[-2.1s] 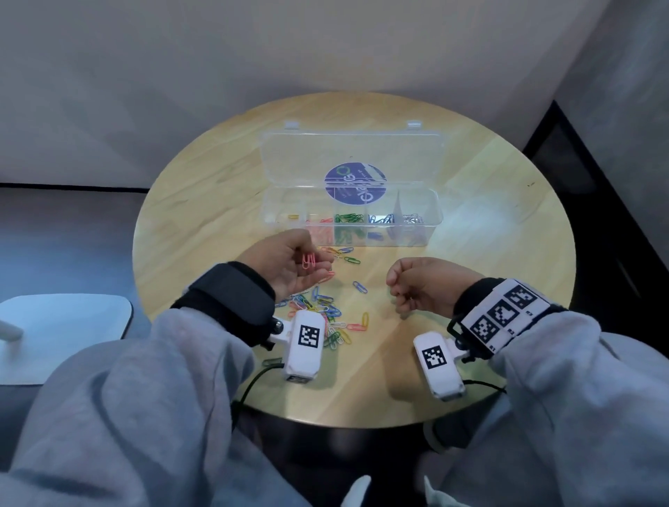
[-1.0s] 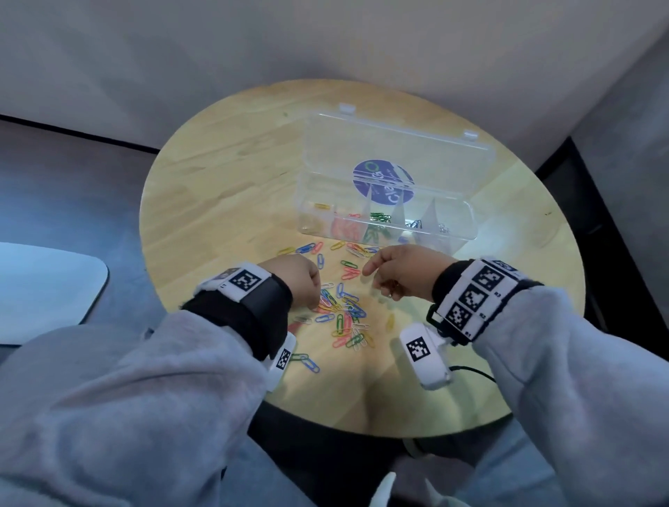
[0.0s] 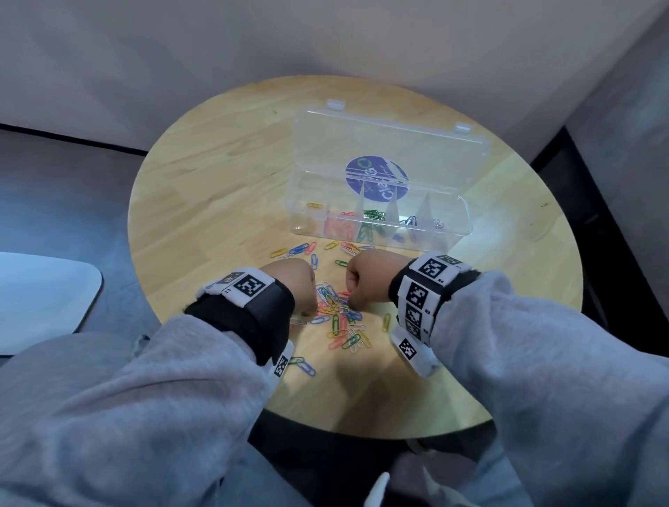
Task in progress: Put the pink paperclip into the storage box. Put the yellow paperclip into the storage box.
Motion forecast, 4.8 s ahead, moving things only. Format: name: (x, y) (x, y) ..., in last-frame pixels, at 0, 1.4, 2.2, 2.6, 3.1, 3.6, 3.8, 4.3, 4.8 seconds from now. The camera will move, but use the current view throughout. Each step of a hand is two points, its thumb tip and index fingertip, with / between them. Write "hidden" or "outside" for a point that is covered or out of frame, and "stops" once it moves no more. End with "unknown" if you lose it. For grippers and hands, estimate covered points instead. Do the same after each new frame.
bunch of pink paperclips: hidden hidden hidden hidden (339, 193) (344, 212) stops
bunch of pink paperclips: hidden (386, 286) (380, 284) (377, 283) (357, 192) hidden hidden hidden hidden
left hand: (300, 306)/(310, 304) (253, 263)/(243, 268) (257, 291)/(258, 291) (299, 255)/(295, 252) (350, 166)/(345, 170) (332, 172)/(332, 183) (324, 224)/(320, 230) (313, 246)/(316, 247) (323, 245)/(321, 259)
right hand: (353, 297)/(355, 295) (362, 278)/(364, 284) (351, 298)/(351, 302) (358, 277)/(363, 271) (364, 197)/(356, 183) (389, 223)/(371, 215) (384, 238)/(371, 231) (389, 269)/(355, 245) (388, 279)/(383, 278)

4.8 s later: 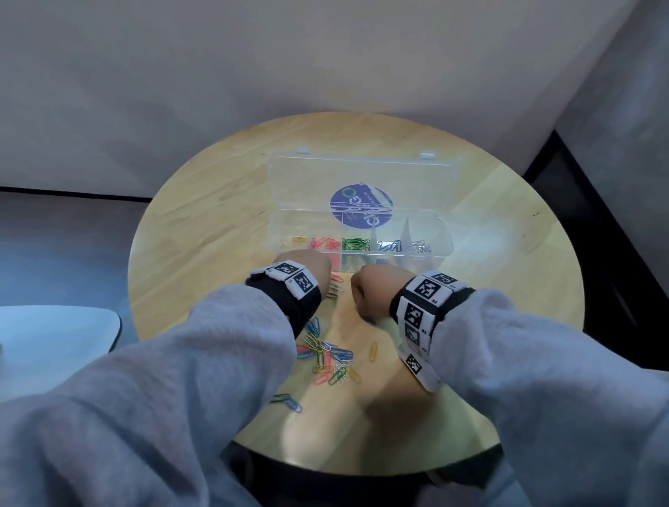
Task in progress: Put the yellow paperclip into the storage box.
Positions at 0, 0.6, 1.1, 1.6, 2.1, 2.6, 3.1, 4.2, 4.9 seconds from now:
bunch of yellow paperclips: hidden hidden (237, 304) (234, 285) (242, 291) (250, 298) (258, 305) hidden hidden
bunch of yellow paperclips: hidden (373, 314) (372, 311) (372, 307) (372, 304) (382, 328) hidden hidden (377, 333)
left hand: (305, 279)/(304, 293) (311, 279)/(309, 280) (246, 290)/(245, 288) (241, 274)/(232, 275) (259, 278)/(262, 278) (269, 295)/(266, 295) (261, 292)/(256, 289) (282, 314)/(278, 313) (294, 305)/(289, 309)
right hand: (373, 307)/(366, 307) (378, 317)/(365, 318) (377, 356)/(371, 345) (380, 359)/(382, 356) (372, 300)/(357, 298) (358, 324)/(361, 319) (365, 327)/(371, 325) (349, 374)/(361, 370) (358, 328)/(347, 320)

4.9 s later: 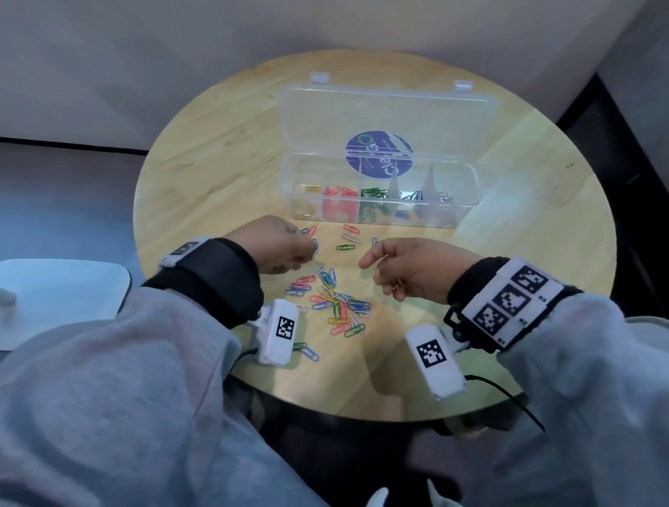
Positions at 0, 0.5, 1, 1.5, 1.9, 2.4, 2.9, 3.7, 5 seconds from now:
bunch of yellow paperclips: hidden (299, 239) hidden hidden hidden hidden hidden (294, 233) (274, 183)
bunch of yellow paperclips: (398, 283) (403, 287) hidden hidden hidden (364, 288) (368, 286) (351, 307) (341, 192)
left hand: (309, 254)/(305, 257) (300, 233)/(331, 217) (331, 286)/(328, 283) (316, 290)/(320, 289) (320, 287)/(318, 289) (323, 298)/(326, 282) (323, 299)/(321, 295) (296, 229)/(293, 219) (269, 133)/(294, 159)
right hand: (378, 278)/(366, 269) (373, 274)/(369, 282) (372, 304)/(368, 306) (359, 306)/(358, 300) (371, 304)/(372, 302) (373, 288)/(360, 294) (352, 310)/(359, 304) (343, 322)/(343, 316) (315, 185)/(321, 196)

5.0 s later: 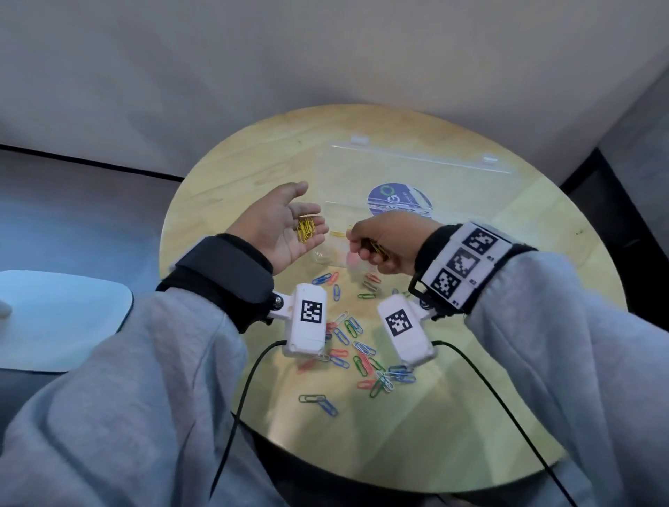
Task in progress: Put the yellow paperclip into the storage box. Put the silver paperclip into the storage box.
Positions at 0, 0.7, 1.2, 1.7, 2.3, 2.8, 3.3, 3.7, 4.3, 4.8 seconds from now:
bunch of yellow paperclips: (305, 229) (332, 236) stops
bunch of silver paperclips: hidden hidden hidden hidden hidden (352, 302) (377, 310) (400, 318) (405, 332) (410, 343)
left hand: (310, 186)/(329, 211) (316, 173)/(338, 195) (306, 290)/(309, 285) (307, 303)/(306, 305) (298, 267)/(309, 269) (307, 320)/(302, 314) (324, 311)/(322, 305) (323, 299)/(314, 278) (319, 347)/(323, 343) (317, 351)/(316, 352)
right hand: (347, 237)/(354, 249) (354, 218)/(343, 213) (386, 287)/(367, 276) (394, 308)/(381, 297) (351, 296)/(355, 298) (346, 315)/(344, 311) (368, 319)/(374, 312) (389, 310)/(379, 306) (357, 349)/(365, 342) (392, 346)/(391, 339)

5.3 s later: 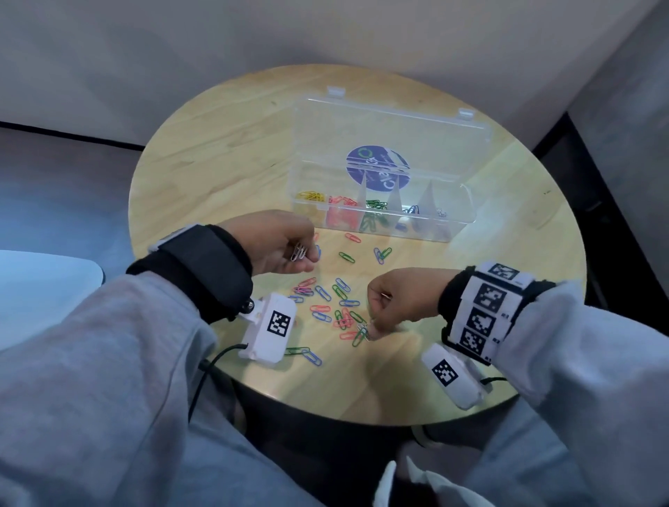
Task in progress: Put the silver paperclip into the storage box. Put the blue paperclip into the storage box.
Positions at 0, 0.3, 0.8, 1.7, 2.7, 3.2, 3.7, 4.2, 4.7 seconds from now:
bunch of silver paperclips: (298, 253) (296, 250) (299, 241) (305, 235) hidden hidden (364, 219) (436, 192) (446, 213)
bunch of silver paperclips: (386, 296) hidden hidden (385, 301) (425, 284) (425, 279) (451, 210) (470, 194) hidden
left hand: (310, 250)/(314, 250) (301, 244)/(304, 243) (308, 233)/(309, 229) (320, 235)/(314, 221) (350, 320)/(358, 323) (369, 287)/(368, 282) (377, 209)/(379, 198) (470, 150)/(474, 174) (432, 186)/(431, 190)
right hand: (369, 334)/(380, 317) (362, 340)/(372, 321) (361, 321)/(362, 313) (374, 327)/(384, 321) (417, 274)/(409, 275) (423, 273)/(410, 267) (461, 225)/(439, 201) (470, 189)/(476, 181) (465, 217)/(463, 209)

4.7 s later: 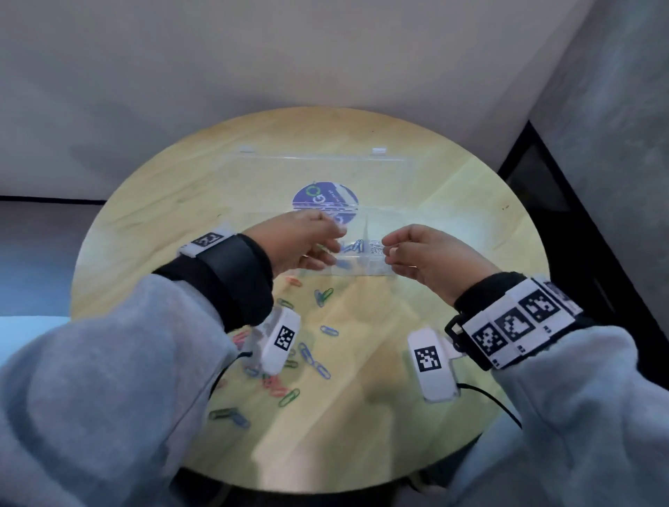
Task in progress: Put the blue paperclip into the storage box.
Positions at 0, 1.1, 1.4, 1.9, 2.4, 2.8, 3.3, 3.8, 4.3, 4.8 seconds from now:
bunch of blue paperclips: hidden (323, 353) (321, 351) (320, 357) (346, 299) (348, 301) (351, 303) (354, 306) hidden hidden
left hand: (346, 228)/(345, 231) (254, 349)/(256, 343) (255, 354)/(253, 352) (257, 312)/(250, 306) (262, 328)/(280, 326) (268, 330)/(276, 331) (274, 340)/(265, 337) (268, 292)/(277, 297) (284, 336)/(286, 335) (290, 352)/(288, 348)
right hand: (390, 253)/(383, 246) (323, 363)/(317, 345) (321, 353)/(325, 340) (332, 354)/(326, 354) (343, 292)/(336, 292) (318, 295)/(326, 290) (317, 311)/(328, 311) (343, 291)/(344, 295) (301, 351)/(314, 347) (312, 347)/(319, 347)

